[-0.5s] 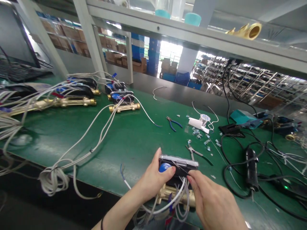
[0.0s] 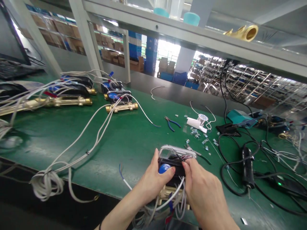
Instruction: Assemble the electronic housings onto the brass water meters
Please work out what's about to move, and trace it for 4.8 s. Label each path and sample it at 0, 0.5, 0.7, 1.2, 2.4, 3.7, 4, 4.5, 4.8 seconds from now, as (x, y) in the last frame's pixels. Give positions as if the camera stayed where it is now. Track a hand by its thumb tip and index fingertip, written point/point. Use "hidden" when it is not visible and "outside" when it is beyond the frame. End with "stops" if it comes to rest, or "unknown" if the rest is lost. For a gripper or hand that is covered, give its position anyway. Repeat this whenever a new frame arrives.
brass water meter with black housing: (172, 180) (178, 181) (178, 181) (180, 182) (155, 167) (158, 169) stops
clear cover with green circuit board: (177, 153) (178, 149) (178, 151) (181, 151) (182, 190) (189, 195) (189, 196) (187, 194) (186, 193)
black tweezers: (183, 162) (200, 170) (217, 165) (233, 192) (232, 196) stops
green-handled cutting pliers: (197, 153) (197, 153) (197, 153) (197, 153) (197, 153) (197, 153) (197, 153) (195, 157) (200, 161)
left hand: (173, 167)/(158, 149) (173, 165)/(161, 147) (174, 165)/(164, 148) (178, 176)/(168, 162) (157, 190)/(160, 187) (183, 222)/(181, 208) (194, 228)/(181, 204) (185, 224)/(178, 208) (184, 223)/(177, 208)
right hand: (186, 165)/(184, 169) (192, 146)/(192, 154) (218, 166)/(217, 177) (238, 199)/(238, 198) (180, 212)/(176, 209) (201, 214)/outside (212, 176)/(214, 174) (201, 173)/(202, 159) (212, 176)/(206, 163)

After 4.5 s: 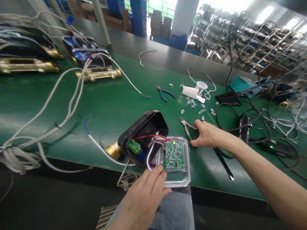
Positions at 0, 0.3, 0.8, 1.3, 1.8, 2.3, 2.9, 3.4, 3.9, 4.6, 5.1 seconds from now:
green-handled cutting pliers: (188, 128) (192, 131) (183, 166) (169, 167) (168, 167) (165, 167) hidden hidden (211, 131) (191, 128) (191, 128)
left hand: (172, 187)/(166, 174) (170, 187)/(165, 174) (169, 186)/(165, 175) (169, 185)/(166, 179) (168, 185)/(167, 178) (169, 185)/(166, 178) (168, 184)/(167, 177) (165, 185)/(165, 184) (163, 189)/(169, 181) (159, 184)/(168, 182) (162, 184)/(169, 181)
right hand: (193, 142)/(195, 129) (204, 144)/(200, 133) (216, 163)/(191, 156) (202, 170)/(179, 162) (205, 173)/(179, 164) (195, 174)/(174, 165) (186, 181)/(179, 173) (181, 174)/(176, 166) (212, 142)/(215, 128) (219, 145)/(224, 141) (227, 164)/(237, 158)

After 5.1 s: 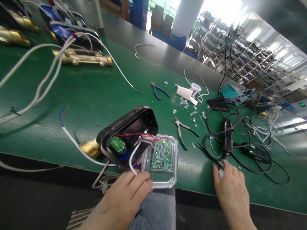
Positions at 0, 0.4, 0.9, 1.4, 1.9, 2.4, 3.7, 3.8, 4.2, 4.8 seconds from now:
black tweezers: (212, 159) (215, 161) (223, 164) (213, 172) (193, 188) (176, 173) (177, 180) (175, 180) (176, 180) (177, 183)
right hand: (213, 167)/(222, 161) (217, 168)/(224, 161) (228, 171)/(229, 170) unknown

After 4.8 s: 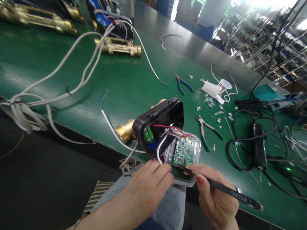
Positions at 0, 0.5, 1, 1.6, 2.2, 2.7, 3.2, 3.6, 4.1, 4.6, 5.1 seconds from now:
black tweezers: (218, 186) (219, 183) (218, 189) (224, 190) (219, 190) (219, 190) (217, 199) (238, 200) (219, 182) (215, 174) (216, 177)
right hand: (196, 177)/(193, 174) (199, 176)/(196, 173) (194, 177)/(191, 173) (198, 177)/(192, 174) (196, 179)/(193, 175) (195, 179)/(193, 175) (193, 178)/(188, 171) (213, 181)/(204, 177) (203, 171)/(193, 169) (202, 168)/(195, 167) (200, 170)/(192, 169)

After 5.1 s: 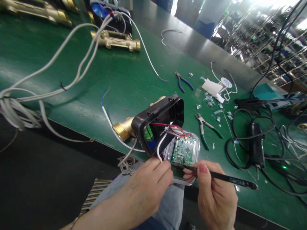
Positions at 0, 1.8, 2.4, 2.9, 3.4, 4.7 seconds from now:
brass water meter with black housing: (156, 127) (162, 123) stops
clear cover with green circuit board: (183, 157) (194, 165) (180, 173) (177, 176) (171, 163) (187, 154)
black tweezers: (216, 176) (229, 167) (244, 168) (244, 168) (230, 151) (216, 179)
left hand: (165, 181)/(169, 183) (151, 131)/(148, 106) (149, 103)/(155, 95) (150, 109)/(157, 96) (161, 194)/(169, 188) (198, 186)/(202, 175)
right hand: (200, 169)/(192, 168) (239, 182)/(223, 166) (214, 176)/(205, 161) (207, 182)/(189, 167) (219, 153)/(223, 154) (221, 194)/(206, 173)

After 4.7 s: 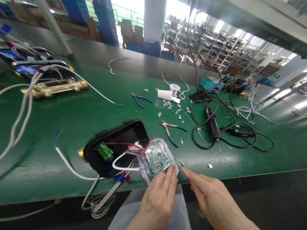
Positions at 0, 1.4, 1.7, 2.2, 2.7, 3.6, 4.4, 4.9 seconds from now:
black tweezers: (185, 170) (180, 162) (184, 170) (179, 168) (179, 160) (182, 159) (179, 164) (184, 162)
right hand: (194, 181)/(181, 169) (190, 167)/(181, 170) (195, 180)/(183, 165) (197, 197)/(183, 173) (192, 165)/(188, 171) (189, 164)/(187, 170) (193, 177)/(184, 174) (190, 165)/(183, 167)

